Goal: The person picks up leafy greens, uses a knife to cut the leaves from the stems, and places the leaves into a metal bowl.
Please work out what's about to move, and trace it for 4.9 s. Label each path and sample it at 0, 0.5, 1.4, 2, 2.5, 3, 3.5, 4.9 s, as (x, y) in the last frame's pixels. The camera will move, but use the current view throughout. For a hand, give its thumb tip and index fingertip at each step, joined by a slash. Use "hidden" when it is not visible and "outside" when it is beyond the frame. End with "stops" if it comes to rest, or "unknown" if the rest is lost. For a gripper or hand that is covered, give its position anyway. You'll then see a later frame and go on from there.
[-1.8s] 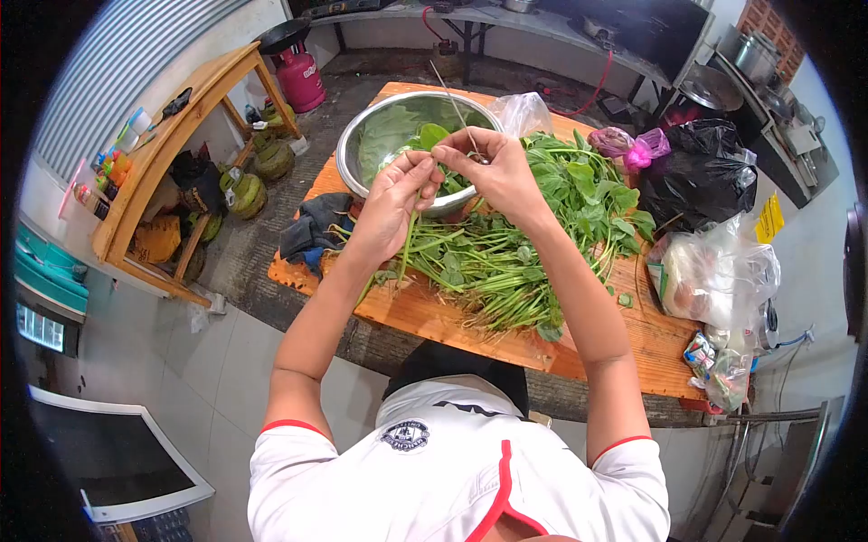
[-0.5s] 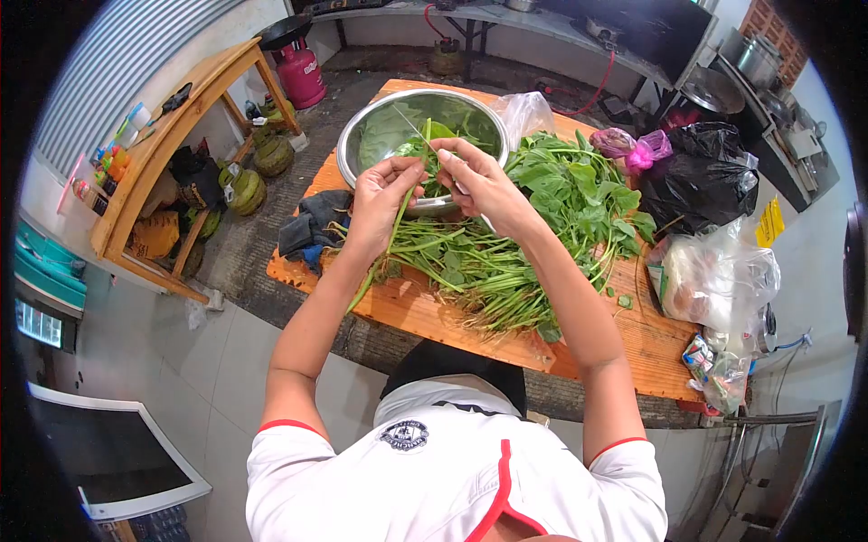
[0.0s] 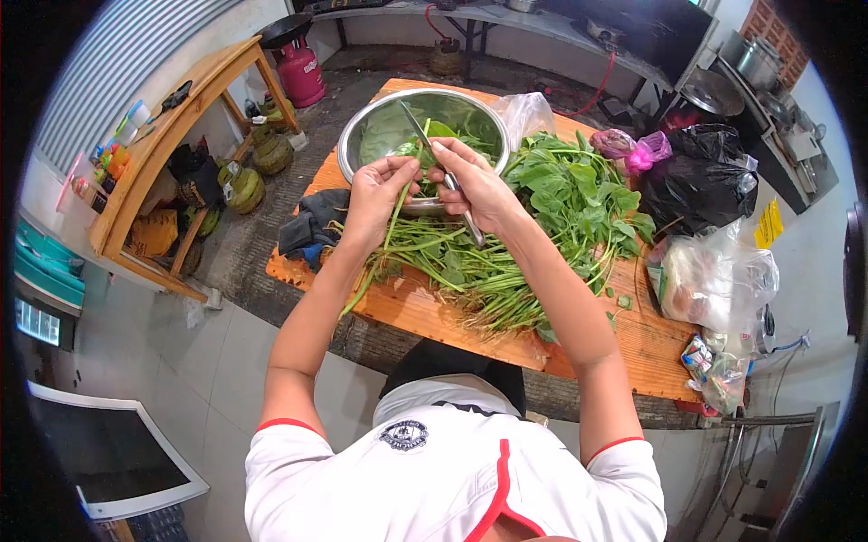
steel kitchen knife: (442, 169) (450, 169) (454, 147) (478, 135) (473, 146) (452, 173) (448, 171) (477, 175)
long green vegetable stem: (401, 201) (401, 204) (404, 206) (393, 216) (398, 211) (400, 210) (404, 213) (442, 222)
left hand: (415, 163)/(418, 164) (416, 166)/(421, 167) (424, 183)/(436, 171) (415, 181)/(423, 177) (419, 173)/(424, 175) (415, 168)/(420, 163) (416, 171)/(424, 165) (429, 176)/(438, 170)
right hand: (438, 147)/(426, 148) (449, 139)/(428, 150) (446, 160)/(430, 156) (467, 147)/(465, 141) (441, 162)/(437, 167) (429, 182)/(438, 186) (428, 199)/(443, 208) (445, 194)/(449, 197)

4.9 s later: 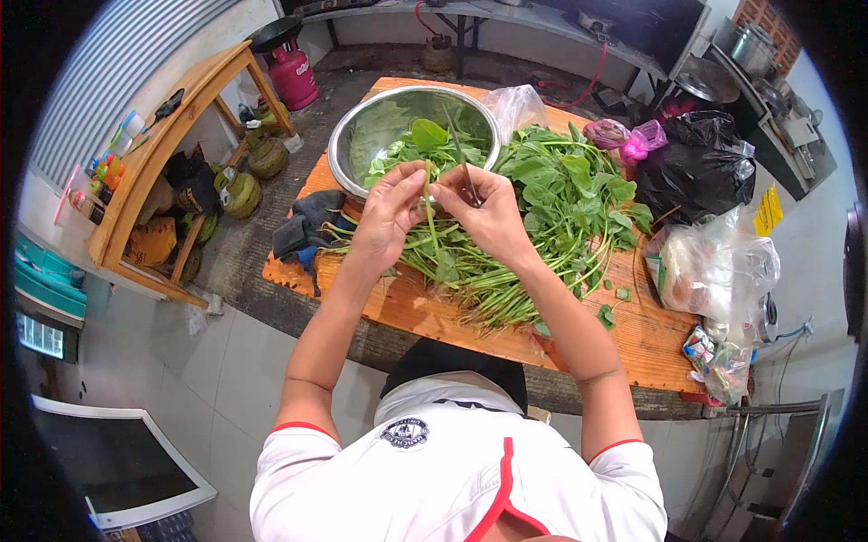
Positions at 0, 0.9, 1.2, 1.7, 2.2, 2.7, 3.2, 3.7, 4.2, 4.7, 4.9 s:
steel kitchen knife: (465, 171) (462, 201) (465, 205) (451, 203) (456, 209) (515, 170) (502, 174) (490, 173) (497, 166) (500, 167) (505, 168)
long green vegetable stem: (431, 220) (427, 213) (436, 210) (435, 215) (416, 204) (436, 209) (460, 203) (455, 204) (450, 199) (463, 196) (464, 193)
left hand: (416, 174)/(426, 167) (404, 159)/(409, 162) (392, 155)/(403, 155) (401, 169)/(410, 167) (358, 148)/(368, 142) (403, 145)/(412, 140) (433, 141)/(440, 138) (430, 140)/(437, 139) (412, 138)/(421, 134) (440, 142)/(449, 132) (455, 171)/(460, 162)
right hand: (433, 191)/(438, 194) (435, 211)/(447, 215) (441, 219)/(453, 222) (440, 225)/(451, 227) (457, 236)/(458, 235) (473, 185)/(475, 190) (469, 200)/(478, 205) (461, 205)/(464, 206) (472, 182)/(472, 191) (464, 200)/(467, 204) (461, 192)/(462, 196)

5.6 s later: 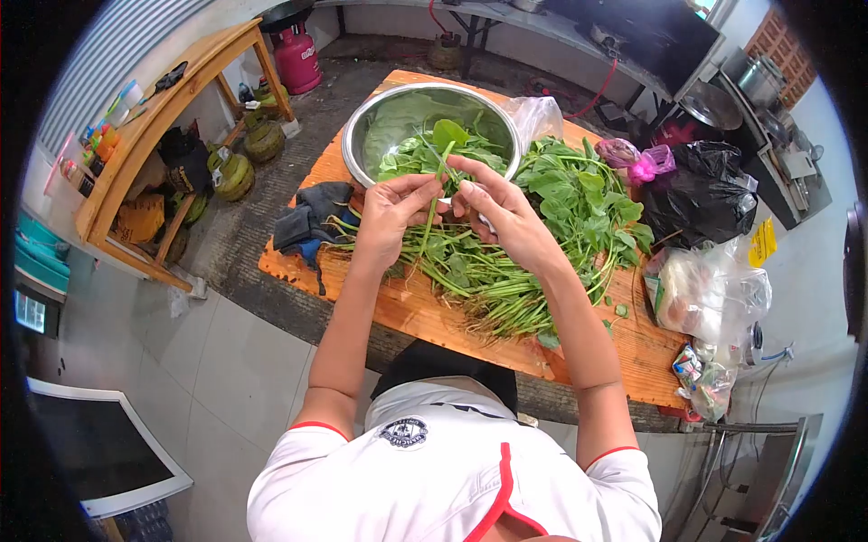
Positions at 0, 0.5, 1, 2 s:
steel kitchen knife: (469, 198) (464, 194) (468, 183) (482, 163)
long green vegetable stem: (434, 203) (432, 209) (438, 209) (427, 223)
left hand: (434, 184)/(442, 178) (438, 185)/(445, 179) (444, 194)/(448, 179) (437, 208)/(449, 180)
right hand: (467, 185)/(449, 166) (464, 175)/(445, 162) (468, 164)/(451, 159) (464, 181)/(464, 173)

